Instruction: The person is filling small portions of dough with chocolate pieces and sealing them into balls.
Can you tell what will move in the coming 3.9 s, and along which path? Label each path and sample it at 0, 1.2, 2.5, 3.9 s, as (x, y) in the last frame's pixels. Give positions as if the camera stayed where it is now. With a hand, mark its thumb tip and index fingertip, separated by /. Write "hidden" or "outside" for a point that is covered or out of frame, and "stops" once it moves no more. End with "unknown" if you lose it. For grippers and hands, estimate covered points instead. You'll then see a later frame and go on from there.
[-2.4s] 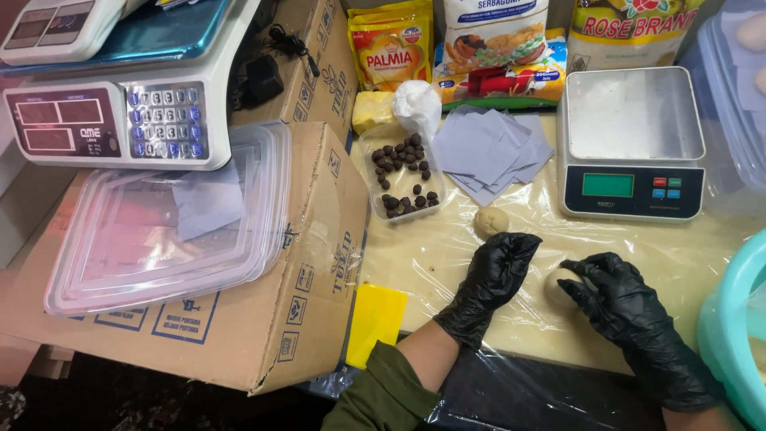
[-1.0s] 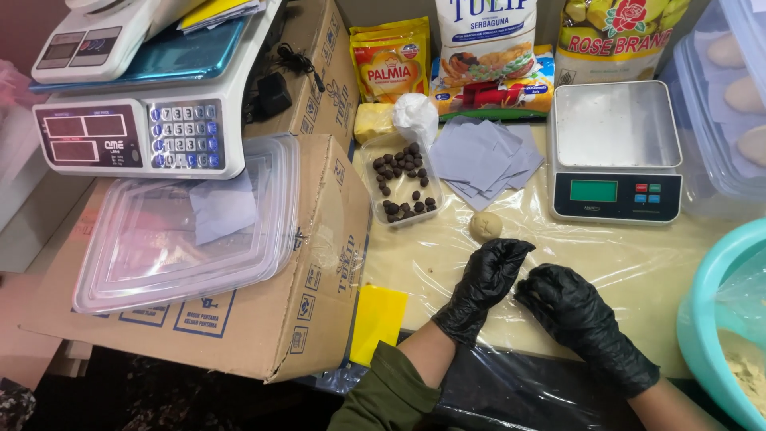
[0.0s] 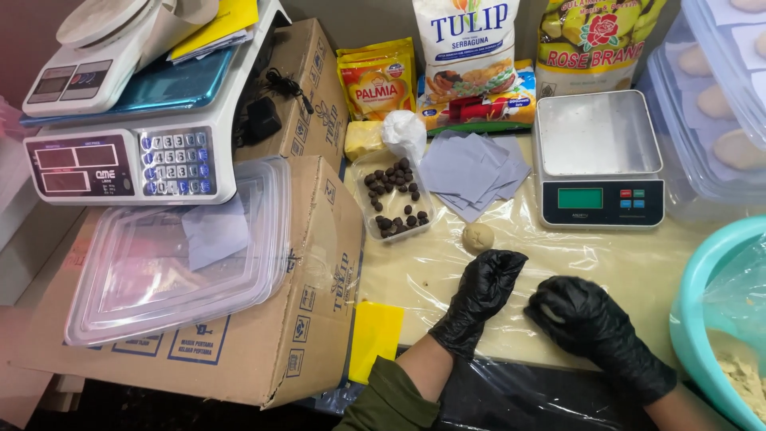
round dough ball: (553, 312) hidden hidden (540, 287)
right hand: (528, 308)/(539, 302) (523, 317)/(519, 304) (528, 306)/(533, 299) (517, 293)/(521, 270)

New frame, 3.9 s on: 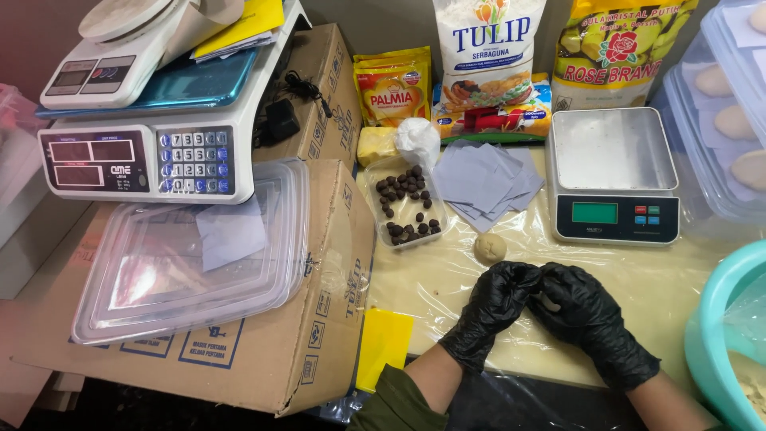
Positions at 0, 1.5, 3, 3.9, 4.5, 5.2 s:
round dough ball: (552, 300) (557, 309) (558, 290) (564, 294) (551, 299) (567, 305)
right hand: (529, 305)/(533, 283) (541, 310)/(542, 289) (539, 289)/(540, 271) (549, 298)/(547, 279) (553, 308)/(553, 290) (551, 305)/(551, 285)

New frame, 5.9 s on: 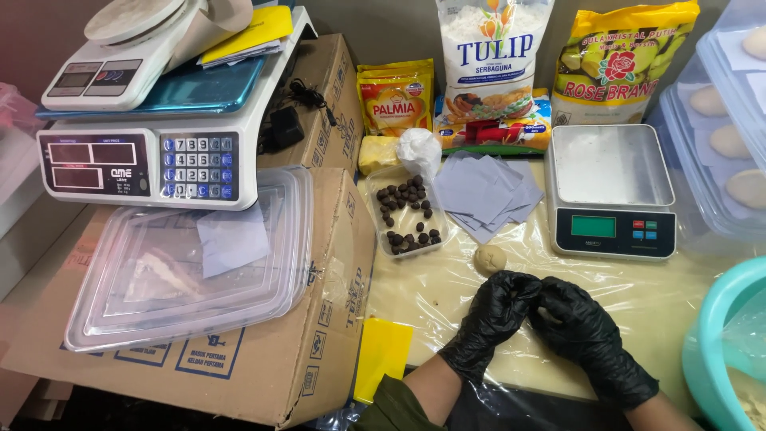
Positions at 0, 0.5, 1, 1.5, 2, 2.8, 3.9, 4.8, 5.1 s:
round dough ball: (549, 314) (551, 319) (551, 320) (560, 323) (566, 323) (552, 320) (568, 324) (559, 324) (560, 314)
right hand: (535, 312)/(535, 289) (534, 316)/(536, 295) (537, 318)/(537, 302) (543, 323)/(543, 306) (548, 320)/(547, 309) (538, 316)/(538, 299) (551, 325)/(550, 308) (542, 322)/(541, 307) (540, 308)/(538, 298)

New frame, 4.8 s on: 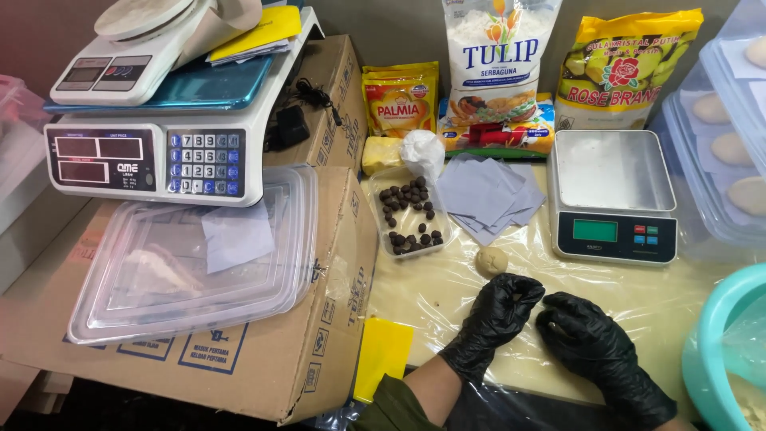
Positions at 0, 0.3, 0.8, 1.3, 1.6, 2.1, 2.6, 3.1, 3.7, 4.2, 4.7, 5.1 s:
right hand: (543, 326)/(543, 311) (542, 312)/(540, 302) (539, 313)/(537, 301) (537, 321)/(534, 300) (546, 314)/(548, 301) (543, 313)/(545, 301) (541, 311)/(541, 296) (538, 310)/(537, 297) (541, 318)/(539, 301) (531, 325)/(528, 302) (538, 334)/(532, 309) (536, 321)/(533, 299)

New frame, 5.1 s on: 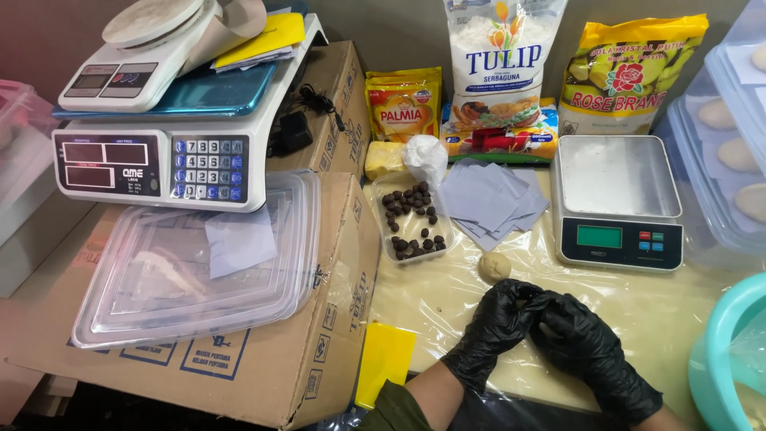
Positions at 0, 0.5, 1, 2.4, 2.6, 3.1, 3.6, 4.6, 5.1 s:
round dough ball: hidden hidden hidden (558, 323) (562, 327) (571, 338) (571, 329) (561, 324) (570, 324)
left hand: (542, 299)/(545, 295) (542, 300)/(544, 294) (543, 304)/(541, 290) (544, 302)/(540, 283) (545, 304)/(542, 285) (545, 304)/(542, 284) (542, 303)/(542, 284) (541, 302)/(539, 282) (539, 294)/(538, 276)
right hand: (539, 327)/(536, 305) (532, 327)/(529, 308) (533, 328)/(531, 308) (546, 318)/(542, 299) (553, 339)/(552, 321) (553, 336)/(551, 319) (553, 328)/(554, 311) (542, 316)/(541, 304) (630, 297)/(614, 283)

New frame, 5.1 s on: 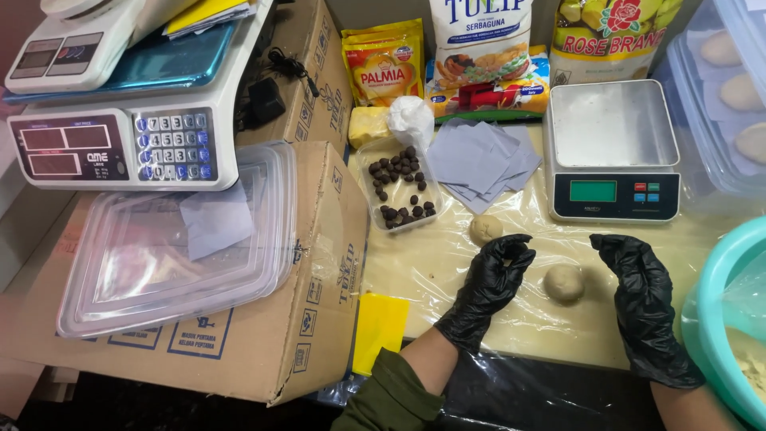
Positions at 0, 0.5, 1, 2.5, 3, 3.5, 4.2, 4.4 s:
round dough ball: (564, 283) (564, 283) (545, 288) (563, 279) (548, 282) (552, 282) (558, 281) (570, 291)
left hand: (531, 256)/(529, 237) (522, 242)/(522, 227) (531, 248)/(526, 229) (528, 254)/(526, 235) (527, 254)/(526, 236) (527, 253)/(525, 236) (518, 247)/(519, 231) (514, 245)/(516, 231)
right hand: (624, 253)/(608, 239) (556, 264)/(549, 246) (525, 293)/(524, 277) (539, 276)/(549, 263) (528, 278)/(530, 258) (529, 295)/(533, 287) (533, 276)/(539, 262) (545, 291)/(552, 277)

